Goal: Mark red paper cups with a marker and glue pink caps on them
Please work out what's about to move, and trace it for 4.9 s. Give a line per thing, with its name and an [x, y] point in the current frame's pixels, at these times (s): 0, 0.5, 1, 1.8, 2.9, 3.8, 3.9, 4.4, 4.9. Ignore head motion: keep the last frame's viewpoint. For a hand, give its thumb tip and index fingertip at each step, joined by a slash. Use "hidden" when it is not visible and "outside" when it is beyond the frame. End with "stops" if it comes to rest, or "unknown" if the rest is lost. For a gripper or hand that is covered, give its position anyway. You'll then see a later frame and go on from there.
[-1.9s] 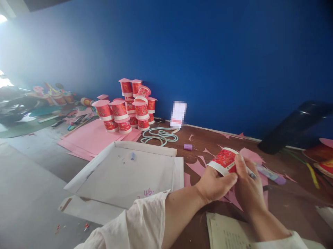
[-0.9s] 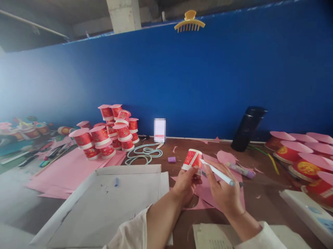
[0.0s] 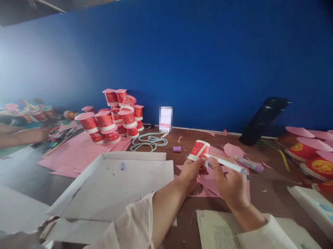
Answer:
white marker pen: [227, 164] [236, 162] [236, 163] [230, 162] [236, 160] [236, 161] [239, 161] [236, 161] [235, 161]
right hand: [213, 159]/[209, 155] [219, 158]/[215, 153] [220, 158]/[216, 154] [215, 158]/[211, 155] [220, 158]/[217, 153] [220, 157]/[218, 154] [221, 157]/[219, 153] [219, 158]/[216, 154] [218, 158]/[215, 153]

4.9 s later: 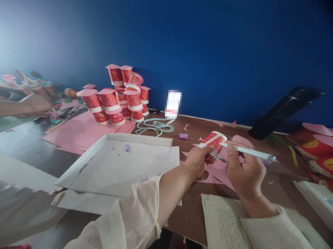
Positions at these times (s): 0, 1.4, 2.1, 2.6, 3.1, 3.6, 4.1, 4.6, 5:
left hand: [217, 145]/[215, 146] [219, 147]/[218, 151] [217, 150]/[217, 152] [220, 151]/[220, 151] [219, 152]/[218, 150] [221, 152]/[218, 151] [218, 152]/[215, 151] stops

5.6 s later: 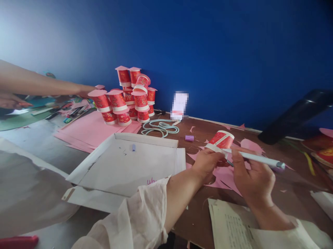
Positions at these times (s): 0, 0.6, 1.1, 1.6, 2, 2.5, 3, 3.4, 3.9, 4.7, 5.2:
red and white paper cup: [221, 142] [221, 142] [221, 142] [221, 141] [224, 135] [224, 137] [225, 138] [224, 138] stops
white marker pen: [253, 158] [262, 159] [253, 159] [260, 161] [262, 162] [257, 159] [256, 157] [256, 158] [254, 157] [259, 159] [255, 157]

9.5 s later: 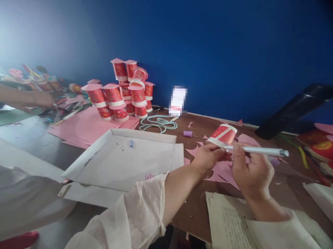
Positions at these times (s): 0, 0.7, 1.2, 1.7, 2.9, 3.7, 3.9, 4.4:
white marker pen: [256, 150] [255, 151] [252, 152] [253, 152] [267, 153] [260, 151] [256, 150] [259, 152]
left hand: [231, 148]/[229, 150] [230, 146]/[227, 148] [233, 148]/[230, 149] [232, 149]/[230, 150] [221, 145]/[225, 146] stops
right hand: [235, 146]/[232, 144] [236, 147]/[232, 143] [234, 147]/[230, 143] [232, 147]/[230, 143] [245, 145]/[240, 141] [240, 145]/[236, 142] stops

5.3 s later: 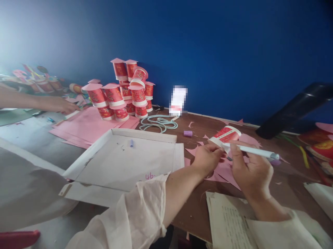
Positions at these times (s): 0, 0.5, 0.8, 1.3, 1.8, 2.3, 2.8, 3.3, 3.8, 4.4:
white marker pen: [251, 150] [256, 150] [253, 150] [261, 151] [255, 149] [255, 149] [266, 152] [265, 151] [267, 152] [261, 156]
left hand: [224, 149]/[228, 153] [223, 150]/[226, 154] [223, 150]/[226, 154] [219, 144]/[221, 146] [222, 144]/[222, 147] [217, 145]/[221, 146] [213, 143]/[218, 144] [212, 143]/[216, 143] [216, 143]/[218, 144] [210, 143]/[215, 143]
right hand: [234, 146]/[230, 142] [235, 145]/[232, 143] [233, 146]/[231, 144] [241, 144]/[236, 142] [238, 145]/[234, 142] [238, 145]/[235, 142] [246, 145]/[240, 141] [245, 145]/[240, 141] [245, 145]/[240, 140] [247, 145]/[244, 137]

